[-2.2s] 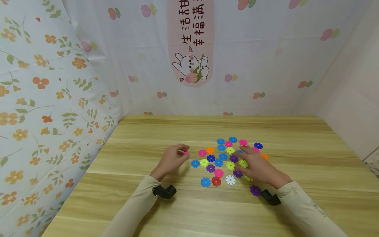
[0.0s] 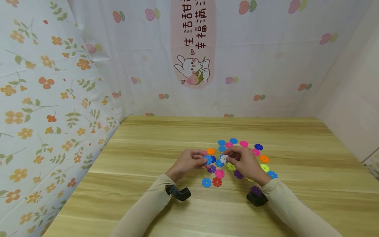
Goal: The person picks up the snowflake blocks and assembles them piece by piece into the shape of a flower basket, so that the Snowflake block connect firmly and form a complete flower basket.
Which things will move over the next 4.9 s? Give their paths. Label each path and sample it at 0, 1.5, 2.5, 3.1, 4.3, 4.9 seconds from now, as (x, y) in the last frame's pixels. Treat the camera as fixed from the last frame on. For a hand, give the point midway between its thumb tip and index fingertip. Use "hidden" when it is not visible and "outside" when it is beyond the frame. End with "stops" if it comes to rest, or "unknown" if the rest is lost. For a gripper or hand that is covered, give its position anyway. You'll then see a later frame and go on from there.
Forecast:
light blue snowflake block: (208, 160) (215, 153) (209, 154) (207, 154) (212, 156) (216, 155)
white snowflake block: (224, 159) (220, 149) (210, 147) (207, 147) (214, 149) (217, 148)
purple snowflake block: (238, 174) (238, 174) (238, 174) (238, 172) (228, 155) (222, 151)
left hand: (210, 158) (216, 151) (209, 151) (207, 152) (214, 152) (217, 152)
right hand: (227, 158) (223, 147) (233, 165) (238, 174) (230, 155) (224, 150)

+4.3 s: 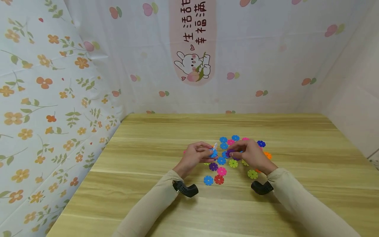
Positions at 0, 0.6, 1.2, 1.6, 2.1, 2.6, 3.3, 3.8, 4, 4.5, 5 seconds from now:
purple snowflake block: (230, 153) (224, 149) (224, 148) (223, 147) (222, 147) (221, 147) (217, 146) (217, 146) (218, 147) (218, 148) (220, 148)
yellow-green snowflake block: (233, 163) (233, 163) (233, 163) (233, 163) (233, 163) (233, 163) (233, 163) (232, 164) (233, 162) (231, 160) (227, 152)
right hand: (231, 153) (226, 148) (225, 148) (225, 147) (223, 146) (223, 147) (234, 163) (234, 165) (235, 165) (234, 159) (230, 152)

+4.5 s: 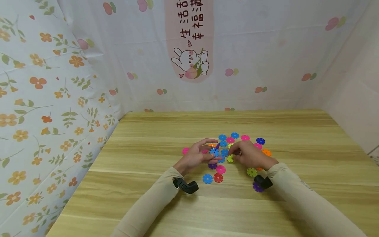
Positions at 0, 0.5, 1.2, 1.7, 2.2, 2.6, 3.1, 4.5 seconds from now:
yellow-green snowflake block: (230, 158) (226, 150) (223, 148) (224, 148) (218, 147) (217, 148) (217, 148) (222, 148)
yellow-green snowflake block: (252, 172) (252, 172) (252, 172) (252, 172) (252, 172) (252, 172) (251, 169) (226, 151)
right hand: (233, 157) (229, 150) (225, 147) (226, 148) (244, 165) (254, 171) (251, 170) (231, 151)

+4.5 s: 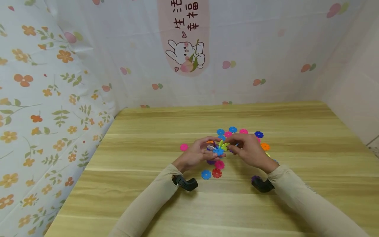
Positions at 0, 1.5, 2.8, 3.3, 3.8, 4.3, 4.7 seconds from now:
yellow-green snowflake block: hidden hidden (245, 153) (241, 155) (231, 146) (229, 146) (227, 145)
right hand: (229, 146) (229, 143) (246, 156) (242, 155) (234, 146) (232, 145) (231, 145)

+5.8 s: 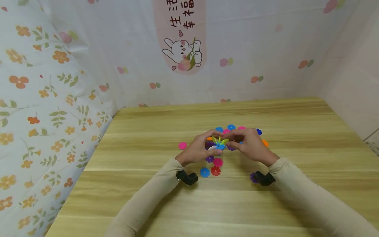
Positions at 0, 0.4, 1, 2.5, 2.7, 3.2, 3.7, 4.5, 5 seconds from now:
light blue snowflake block: (220, 147) (216, 147) (214, 148) (219, 148) (218, 148) (218, 145) (220, 149) (213, 148) (212, 147)
white snowflake block: (212, 147) (209, 148) (208, 149) (213, 151) (213, 151) (213, 147) (217, 155) (213, 151) (214, 151)
purple snowflake block: (210, 144) (205, 145) (205, 147) (211, 148) (211, 148) (212, 150) (213, 152) (209, 151) hidden
yellow-green snowflake block: (215, 140) (210, 141) (208, 143) (214, 143) (214, 143) (212, 145) (211, 147) (206, 149) (205, 148)
yellow-green snowflake block: (220, 140) (214, 141) (212, 142) (217, 141) (217, 142) (216, 140) (214, 143) (207, 143) (207, 143)
yellow-green snowflake block: (224, 142) (219, 141) (216, 143) (222, 141) (221, 140) (220, 138) (220, 141) (211, 140) (210, 140)
orange snowflake block: (255, 159) (255, 159) (255, 156) (226, 143) (226, 144) (224, 140) (224, 143) (217, 141) (215, 140)
right hand: (228, 143) (245, 150) (256, 158) (229, 144) (228, 145) (227, 141) (227, 144) (263, 152) (264, 154)

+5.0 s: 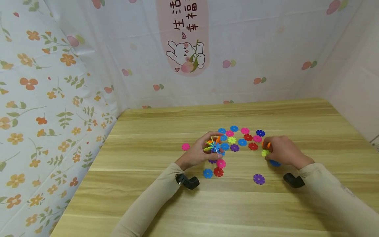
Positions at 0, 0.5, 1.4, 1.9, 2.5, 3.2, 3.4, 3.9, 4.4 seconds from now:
yellow-green snowflake block: (265, 153) (258, 152) (230, 143) (227, 143) (227, 141) (219, 141) (216, 141) (219, 141) (220, 141)
orange snowflake block: (268, 145) (268, 145) (268, 145) (268, 145) (268, 145) (268, 145) (268, 145) (266, 145) (251, 147)
right hand: (267, 155) (262, 152) (235, 142) (231, 143) (230, 141) (253, 142) (263, 145) (266, 148) (253, 148)

